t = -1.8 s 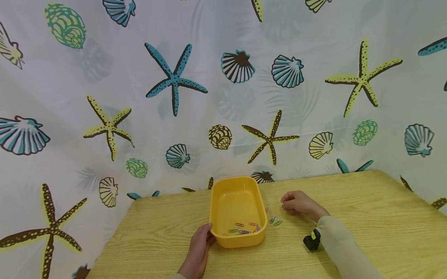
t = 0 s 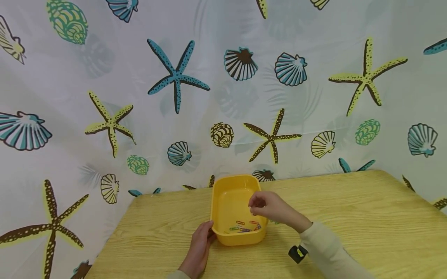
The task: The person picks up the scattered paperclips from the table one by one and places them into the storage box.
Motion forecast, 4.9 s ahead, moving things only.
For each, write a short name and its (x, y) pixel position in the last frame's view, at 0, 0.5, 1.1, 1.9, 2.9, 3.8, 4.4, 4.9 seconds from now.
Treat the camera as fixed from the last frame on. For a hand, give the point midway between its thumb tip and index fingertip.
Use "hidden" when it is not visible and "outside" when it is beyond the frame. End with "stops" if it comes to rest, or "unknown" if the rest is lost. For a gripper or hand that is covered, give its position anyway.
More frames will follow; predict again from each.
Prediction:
pale green paperclip: (279, 221) (279, 221) (279, 221) (279, 221) hidden hidden (274, 211) (266, 206)
right hand: (250, 206) (247, 210) (251, 204) (275, 210) (280, 216) (276, 212) (273, 206) (265, 201)

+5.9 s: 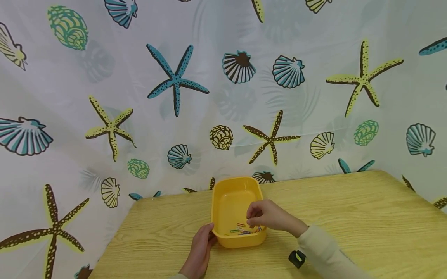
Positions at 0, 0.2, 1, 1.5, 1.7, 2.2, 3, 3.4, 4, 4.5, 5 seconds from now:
white paperclip: hidden hidden hidden hidden (276, 220) (276, 220) (280, 214) (282, 212) (271, 204) (265, 205) (264, 206)
right hand: (248, 217) (247, 219) (246, 211) (261, 193) (268, 198) (276, 214) (282, 218) (281, 210) (270, 200) (265, 201) (262, 202)

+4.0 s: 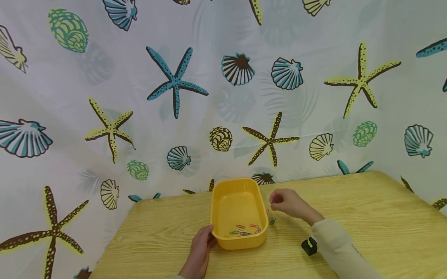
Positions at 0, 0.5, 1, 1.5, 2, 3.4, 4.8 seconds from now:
white paperclip: (270, 205) (265, 206) (263, 207) (255, 212) (245, 224) hidden hidden
right hand: (269, 202) (264, 203) (262, 204) (254, 208) (245, 219) (248, 209) (273, 218)

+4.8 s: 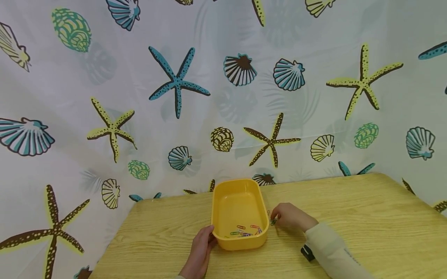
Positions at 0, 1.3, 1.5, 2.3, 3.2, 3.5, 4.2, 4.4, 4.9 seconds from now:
blue paperclip: (274, 222) hidden hidden (283, 215) (279, 205) (275, 204) (262, 209) (257, 215) (254, 221)
right hand: (274, 219) (284, 218) (284, 218) (282, 212) (277, 203) (273, 201) (260, 205) (257, 209) (254, 215)

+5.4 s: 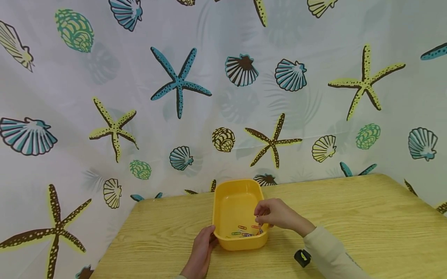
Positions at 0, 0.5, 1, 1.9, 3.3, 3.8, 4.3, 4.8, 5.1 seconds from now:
green paperclip: (284, 224) (284, 224) (284, 224) (284, 224) hidden (280, 213) (278, 207) stops
right hand: (255, 215) (257, 212) (269, 203) (285, 216) (286, 218) (280, 211) (277, 205) (275, 202) (275, 201)

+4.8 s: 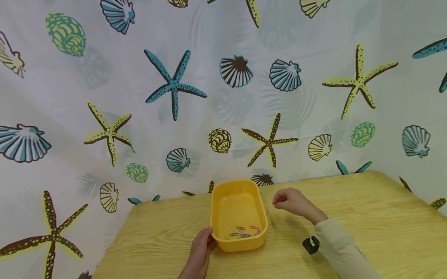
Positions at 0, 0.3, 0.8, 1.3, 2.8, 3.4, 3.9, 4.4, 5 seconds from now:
green paperclip: (274, 205) (273, 204) (270, 202) (265, 206) hidden hidden hidden hidden hidden
right hand: (272, 202) (272, 201) (269, 199) (264, 202) (251, 210) (268, 189) (264, 204) (266, 207) (269, 211)

